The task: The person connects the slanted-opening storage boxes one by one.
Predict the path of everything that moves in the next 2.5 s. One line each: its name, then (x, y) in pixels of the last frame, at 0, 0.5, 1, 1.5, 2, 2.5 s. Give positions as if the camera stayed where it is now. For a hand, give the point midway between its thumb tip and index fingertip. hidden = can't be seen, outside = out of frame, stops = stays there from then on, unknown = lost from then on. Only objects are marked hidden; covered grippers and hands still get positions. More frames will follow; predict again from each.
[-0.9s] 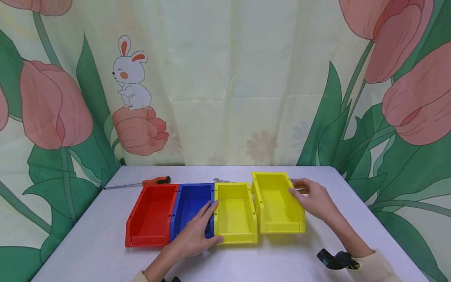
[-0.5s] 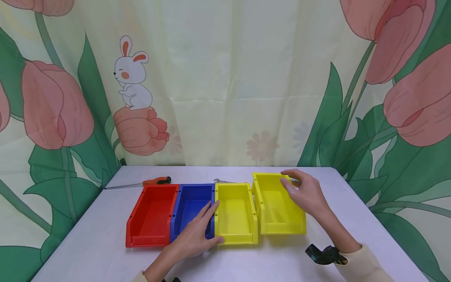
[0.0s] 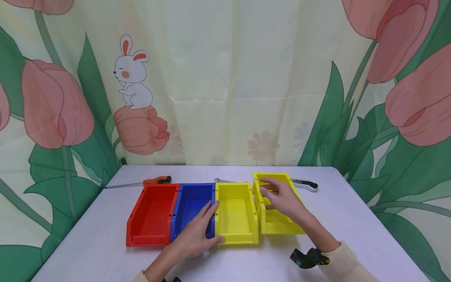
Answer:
yellow slanted-opening storage box: (279, 204) (279, 203) (279, 203) (278, 206) (276, 210) (275, 213)
right hand: (262, 186) (261, 188) (259, 188) (259, 191) (258, 196) (258, 198)

